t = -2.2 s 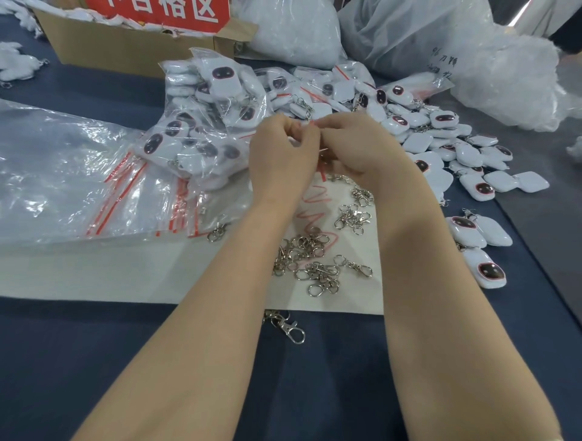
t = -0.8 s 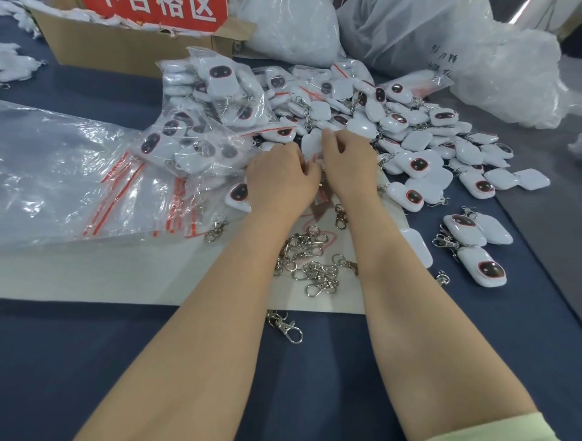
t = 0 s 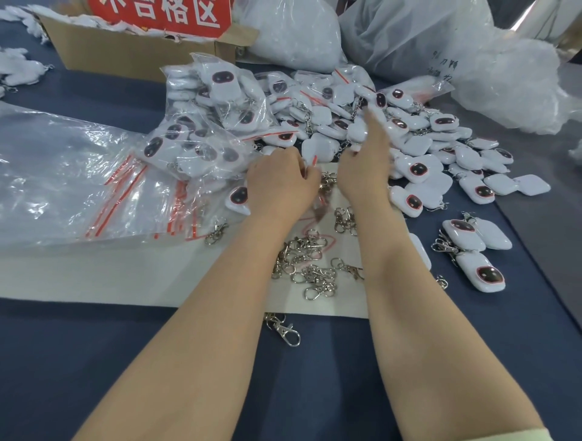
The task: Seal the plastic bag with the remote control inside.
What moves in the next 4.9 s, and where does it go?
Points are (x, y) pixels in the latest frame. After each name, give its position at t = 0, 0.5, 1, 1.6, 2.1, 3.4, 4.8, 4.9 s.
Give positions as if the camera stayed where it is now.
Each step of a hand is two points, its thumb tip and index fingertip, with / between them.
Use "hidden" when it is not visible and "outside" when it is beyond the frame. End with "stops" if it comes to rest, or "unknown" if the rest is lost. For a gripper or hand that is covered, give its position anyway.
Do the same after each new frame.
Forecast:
white keychain remote: (318, 148) (309, 153) (307, 148) (339, 135) (334, 137) hidden hidden hidden
left hand: (312, 162)/(301, 171) (308, 156)/(297, 167) (309, 158)/(299, 167) (312, 159)/(301, 169) (311, 158)/(301, 168) (308, 125)/(307, 133) (325, 161)/(314, 170) (325, 161)/(314, 170)
right hand: (353, 150)/(365, 113) (316, 161)/(317, 142) (316, 153)/(318, 144) (332, 128)/(330, 128) (336, 128)/(326, 128) (310, 164)/(288, 156) (350, 128)/(354, 117) (336, 127)/(335, 129)

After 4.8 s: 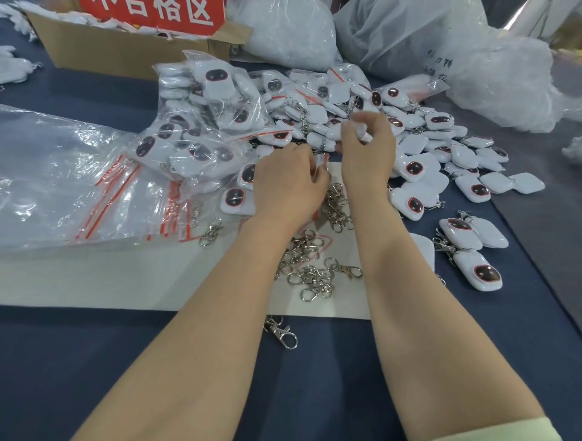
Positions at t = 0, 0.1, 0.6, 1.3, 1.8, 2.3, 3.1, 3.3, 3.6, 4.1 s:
white keychain remote: (362, 133) (359, 133) (347, 136) (334, 134) (338, 132) (331, 97) hidden hidden hidden hidden
white keychain remote: hidden hidden hidden hidden hidden hidden hidden hidden (368, 148) (330, 121)
left hand: (321, 161)/(310, 169) (321, 161)/(310, 169) (323, 160)/(310, 169) (321, 164)/(311, 170) (330, 171)/(315, 171) (309, 135)/(307, 145) (311, 123)/(308, 137) (321, 146)/(309, 163) (323, 156)/(312, 169) (324, 161)/(314, 172)
right hand: (346, 127)/(350, 116) (332, 125)/(331, 128) (351, 121)/(341, 122) (339, 127)/(325, 127) (329, 144)/(324, 130) (321, 104)/(335, 116) (331, 136)/(315, 140) (377, 152)/(385, 138) (373, 155)/(381, 132) (327, 129)/(325, 127)

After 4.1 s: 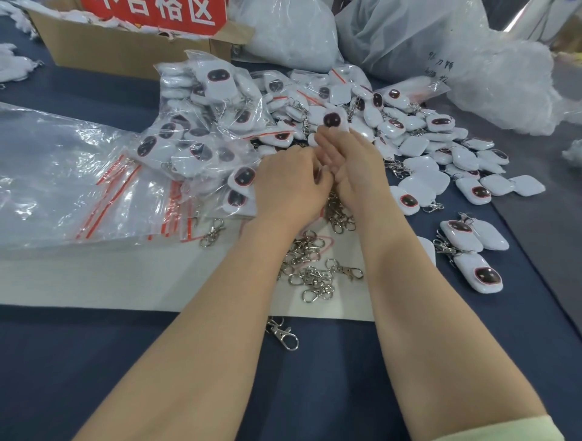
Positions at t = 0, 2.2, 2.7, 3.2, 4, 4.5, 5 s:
clear zip bag with white remotes: (242, 188) (256, 185) (256, 185) (256, 185) (249, 186) (247, 186) (235, 188)
white keychain remote: (332, 122) hidden hidden (366, 127) (349, 132) (339, 134) (331, 124)
left hand: (325, 161)/(316, 173) (366, 154)/(359, 159) (385, 173)/(387, 169) (356, 155)/(359, 146) (331, 175)/(319, 169) (328, 177)/(314, 159) (313, 153)/(296, 168)

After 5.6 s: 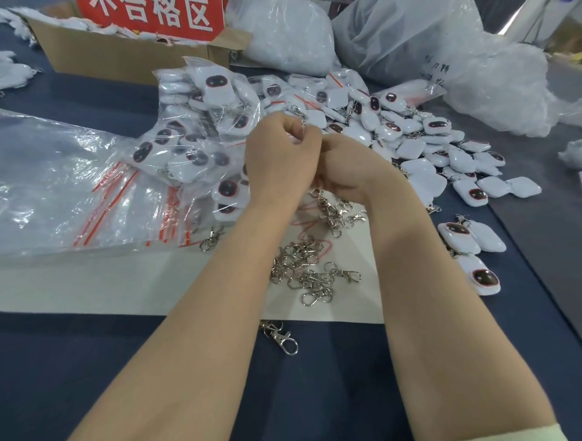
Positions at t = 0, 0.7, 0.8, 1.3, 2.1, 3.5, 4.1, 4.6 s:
white keychain remote: hidden hidden (368, 151) (346, 136) (341, 138) hidden hidden hidden
left hand: (307, 126)/(307, 135) (329, 162)/(320, 171) (329, 162)/(319, 171) (329, 165)/(320, 170) (330, 166)/(321, 171) (310, 134)/(307, 139) (319, 122)/(316, 130) (327, 153)/(315, 165)
right hand: (300, 167)/(284, 162) (357, 167)/(353, 149) (368, 159)/(368, 137) (347, 129)/(347, 128) (334, 133)/(330, 137) (316, 165)/(319, 168) (305, 160)/(291, 155) (362, 164)/(369, 155)

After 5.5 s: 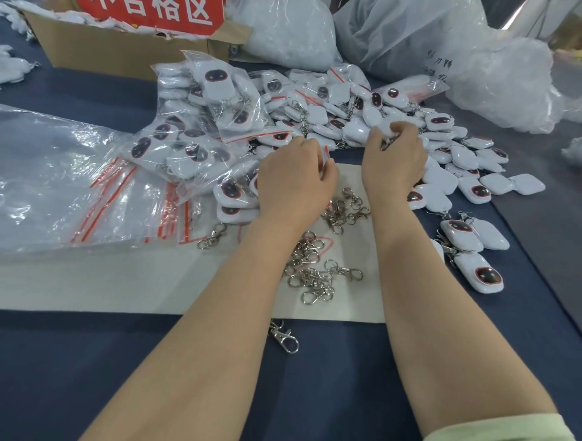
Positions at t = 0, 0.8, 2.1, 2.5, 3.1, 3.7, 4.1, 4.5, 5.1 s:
white keychain remote: (392, 127) (360, 118) (341, 138) (348, 131) hidden hidden hidden hidden hidden
left hand: (329, 151)/(316, 165) (328, 153)/(316, 166) (329, 153)/(318, 165) (329, 153)/(318, 167) (319, 119)/(318, 132) (331, 143)/(320, 155) (333, 186)/(327, 168) (323, 212)/(318, 181) (320, 210)/(319, 183)
right hand: (377, 129)/(392, 127) (369, 114)/(353, 131) (343, 129)/(332, 132) (340, 142)/(335, 125) (315, 139)/(313, 153) (343, 145)/(330, 147) (302, 104)/(277, 146) (294, 115)/(266, 158) (285, 122)/(267, 165)

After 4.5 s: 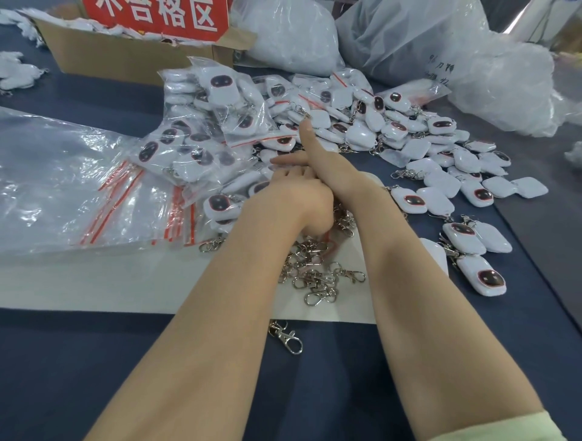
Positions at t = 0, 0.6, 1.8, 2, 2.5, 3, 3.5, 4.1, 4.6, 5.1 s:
white keychain remote: hidden hidden hidden hidden (355, 142) (353, 143) (347, 140) (337, 141) (340, 141) (348, 109)
left hand: (327, 215)/(322, 185) (324, 213)/(323, 186) (325, 211)/(323, 181) (321, 209)/(322, 181) (331, 207)/(327, 191) (332, 204)/(330, 191) (335, 202)/(331, 191) (335, 202)/(329, 191) (342, 204)/(331, 192) (327, 145)/(319, 163)
right hand: (298, 119)/(270, 162) (289, 126)/(271, 169) (293, 120)/(270, 159) (315, 112)/(284, 144) (359, 138)/(345, 136) (365, 128)/(341, 134) (335, 133)/(333, 131) (339, 130)/(325, 130) (330, 148)/(323, 131) (345, 112)/(355, 114)

